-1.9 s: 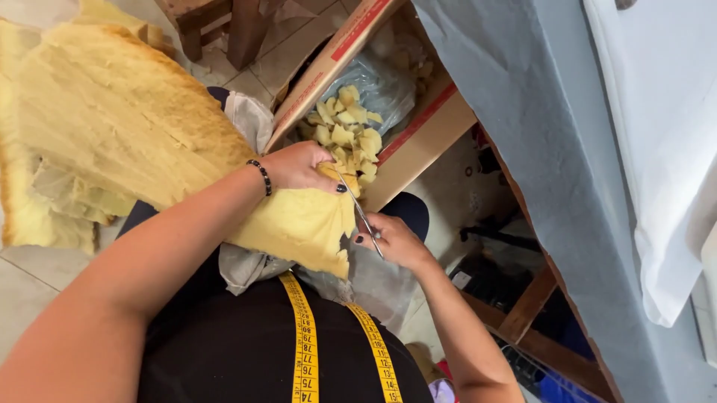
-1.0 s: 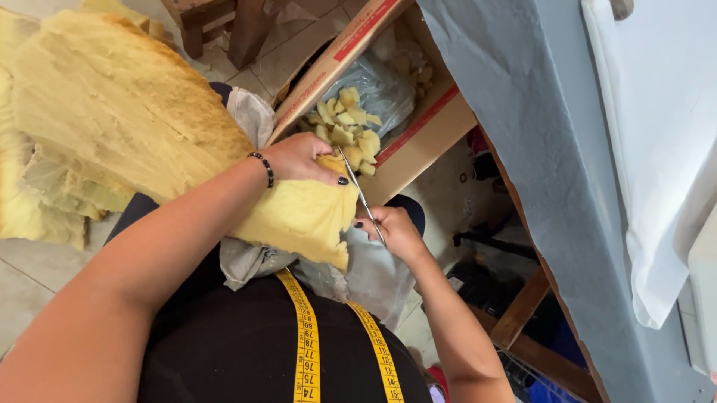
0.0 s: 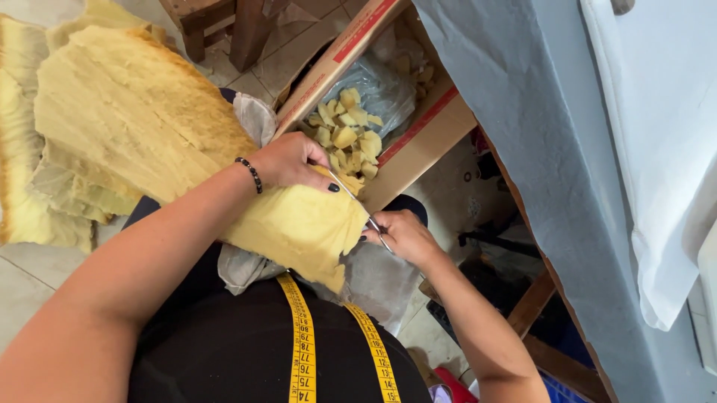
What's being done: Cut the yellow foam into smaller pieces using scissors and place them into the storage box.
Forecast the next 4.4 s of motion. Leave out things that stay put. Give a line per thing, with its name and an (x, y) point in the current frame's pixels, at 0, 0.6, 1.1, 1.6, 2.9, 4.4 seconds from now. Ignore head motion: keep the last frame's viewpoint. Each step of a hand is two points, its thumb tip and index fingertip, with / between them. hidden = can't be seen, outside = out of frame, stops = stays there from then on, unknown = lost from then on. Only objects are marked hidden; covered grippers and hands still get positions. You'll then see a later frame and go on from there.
long yellow foam sheet: (181, 148) (179, 142) (181, 146) (191, 153) (195, 161) (185, 155)
metal scissors: (363, 210) (373, 211) (389, 178) (359, 209) (327, 209) (344, 209)
left hand: (334, 190)/(332, 179) (332, 185)/(325, 173) (334, 199)/(354, 162) (333, 149)/(329, 132) (321, 172)/(324, 162) (335, 139)/(337, 142)
right hand: (360, 235)/(376, 237) (366, 232)/(372, 235) (350, 196)/(355, 192) (346, 247)/(348, 237) (319, 240)/(326, 243) (353, 247)/(352, 247)

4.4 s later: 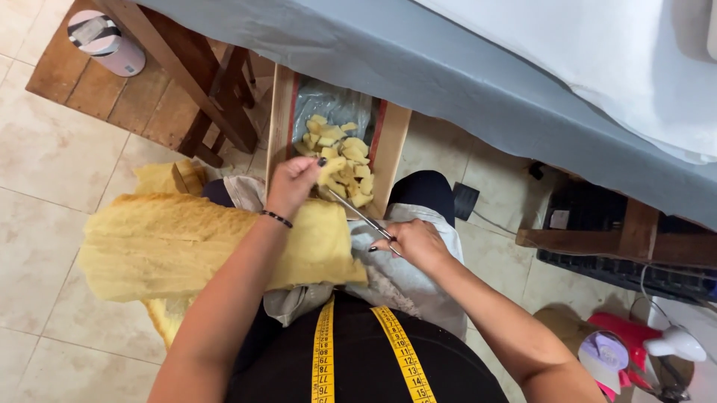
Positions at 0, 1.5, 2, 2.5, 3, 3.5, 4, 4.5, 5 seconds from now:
long yellow foam sheet: (218, 246) (210, 245) (193, 243) (206, 261) (218, 272) stops
metal scissors: (364, 218) (393, 210) (376, 220) (355, 214) (365, 204) (355, 206) (365, 217) (353, 216) (368, 215)
left hand: (320, 167)/(325, 169) (315, 226)/(301, 188) (268, 175)/(238, 152) (281, 186)/(253, 170) (275, 173)/(247, 167) (285, 177)/(255, 165) (273, 173)/(245, 167) (282, 179)/(254, 171) (284, 179)/(256, 169)
right hand: (390, 246)/(390, 247) (387, 219)/(382, 243) (373, 241)/(371, 254) (353, 234)/(355, 248) (366, 229)/(372, 243) (352, 228)/(358, 242) (364, 238)/(366, 247) (346, 236)/(357, 254) (366, 240)/(372, 245)

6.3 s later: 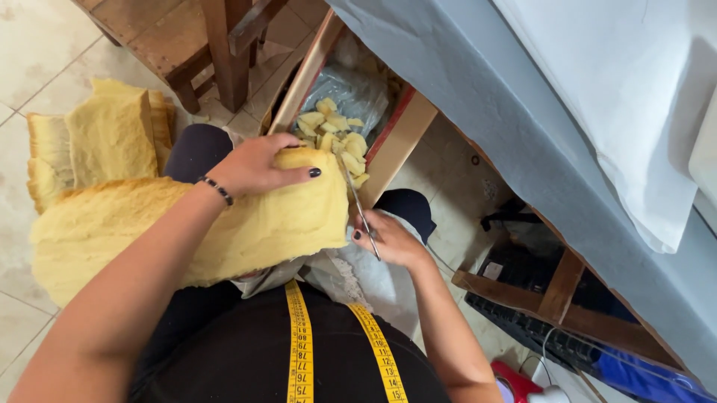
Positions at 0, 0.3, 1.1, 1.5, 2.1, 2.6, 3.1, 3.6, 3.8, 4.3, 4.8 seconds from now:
metal scissors: (360, 209) (353, 213) (353, 210) (371, 210) (352, 216) (375, 216) (354, 221) (375, 217) (362, 237) (355, 227) (371, 225)
left hand: (314, 176)/(301, 148) (325, 191)/(322, 167) (329, 196)/(311, 177) (319, 201)/(312, 186) (323, 212)/(322, 197) (324, 214)/(318, 185) (326, 217)/(321, 197) (316, 197)/(312, 175) (318, 197)/(313, 175) (319, 194)/(312, 173) (303, 170)/(294, 148)
right hand: (351, 235)/(358, 227) (340, 238)/(356, 236) (346, 235)/(358, 242) (367, 235)/(374, 234) (349, 247)/(367, 245) (370, 245)/(377, 239) (350, 251)/(369, 240) (371, 243)/(375, 243) (359, 266)/(370, 255) (347, 251)/(356, 260) (365, 242)/(359, 245)

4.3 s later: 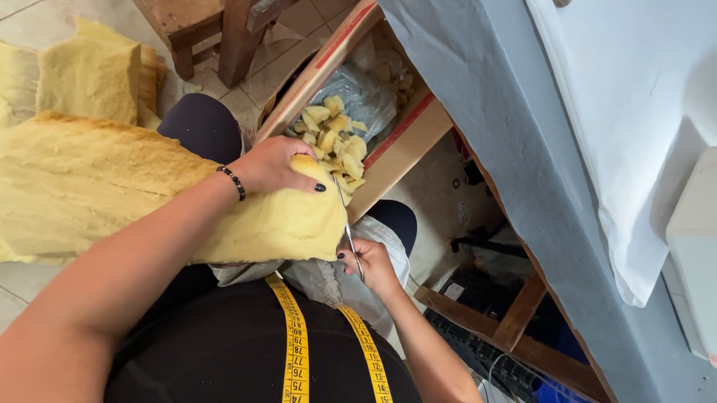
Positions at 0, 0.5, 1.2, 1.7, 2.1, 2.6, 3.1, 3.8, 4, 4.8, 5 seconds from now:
long yellow foam sheet: (162, 190) (162, 198) (210, 194) (233, 188) (218, 201) (206, 197) (205, 172) (248, 106) (271, 113) stops
metal scissors: (347, 228) (366, 228) (327, 225) (343, 199) (345, 187) (357, 202) (354, 210) (367, 190) (353, 183) (336, 226) (338, 224)
light gray fringed cloth: (334, 280) (334, 280) (334, 280) (334, 280) (334, 280) (334, 280) (334, 280) (334, 280) (334, 280) (334, 280) (295, 272)
left hand: (323, 189)/(317, 167) (314, 162)/(306, 139) (306, 165)/(297, 140) (299, 146)/(297, 120) (286, 250)/(310, 189) (285, 198)/(304, 175) (302, 162)/(312, 143) (338, 188)/(345, 183) (296, 232)/(301, 232) (326, 290)/(334, 288) (313, 310)/(325, 308)
right hand: (336, 251)/(342, 261) (358, 244)/(349, 247) (308, 241)/(313, 251) (325, 221)/(326, 208) (320, 195)/(320, 202) (339, 224)/(348, 218) (338, 232)/(356, 217) (350, 198)/(372, 177) (337, 202)/(349, 186) (322, 243)/(349, 217) (323, 247)/(346, 221)

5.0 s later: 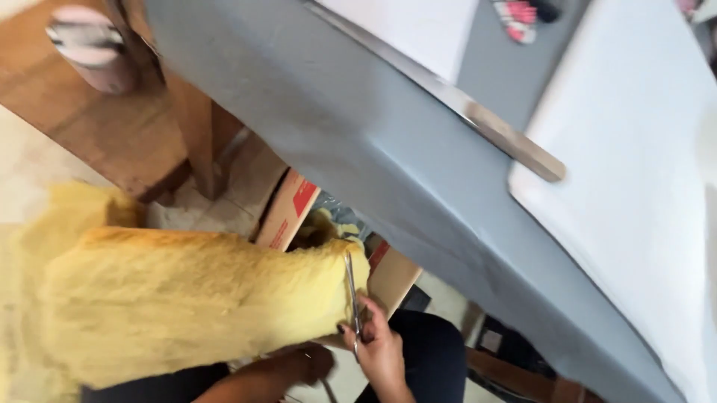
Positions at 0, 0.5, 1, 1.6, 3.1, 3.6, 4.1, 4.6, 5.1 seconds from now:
long yellow foam sheet: (196, 302) (196, 302) (196, 302) (196, 302) (225, 233) (222, 251) (216, 261) (214, 270) (217, 273)
metal scissors: (354, 302) (415, 309) outside outside (437, 345) (391, 279) (379, 293) (387, 306) (382, 304)
light gray fringed cloth: (319, 386) hidden outside (417, 387) (384, 401) stops
left hand: (342, 381)/(354, 376) (374, 396)/(421, 361) (359, 396)/(382, 370) (363, 388)/(376, 386) (315, 231)/(302, 179) (343, 275)/(331, 230) (341, 300)/(329, 276) (355, 284)/(334, 283) (352, 299)/(338, 281)
right hand: (343, 331)/(362, 297) (408, 330)/(410, 309) outside outside (407, 359)/(413, 350) (390, 327)/(402, 292) (379, 332)/(393, 300) (378, 338)/(394, 338) (373, 333)/(387, 335)

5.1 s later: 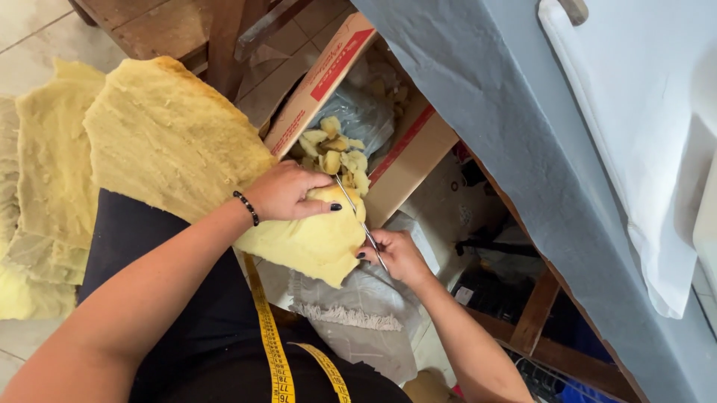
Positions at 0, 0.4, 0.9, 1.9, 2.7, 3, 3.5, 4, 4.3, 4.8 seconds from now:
long yellow foam sheet: (207, 166) (205, 162) (204, 161) (201, 168) (210, 159) (177, 158) (219, 179) (223, 169) stops
metal scissors: (363, 226) (367, 228) (372, 221) (359, 236) (393, 243) (360, 243) (377, 214) (346, 190) outside outside
left hand: (335, 209)/(323, 196) (332, 225)/(334, 193) (317, 220)/(326, 185) (322, 222)/(335, 136) (339, 224)/(332, 194) (313, 202)/(317, 163) (347, 179)/(326, 139) (393, 184)/(418, 204) outside outside
right hand: (351, 250)/(365, 255) (361, 255)/(370, 259) (377, 254)/(395, 233) (354, 262)/(370, 262) (383, 275)/(383, 249) (348, 267)/(353, 248) (370, 237)/(382, 235) (366, 239)/(361, 201) outside outside

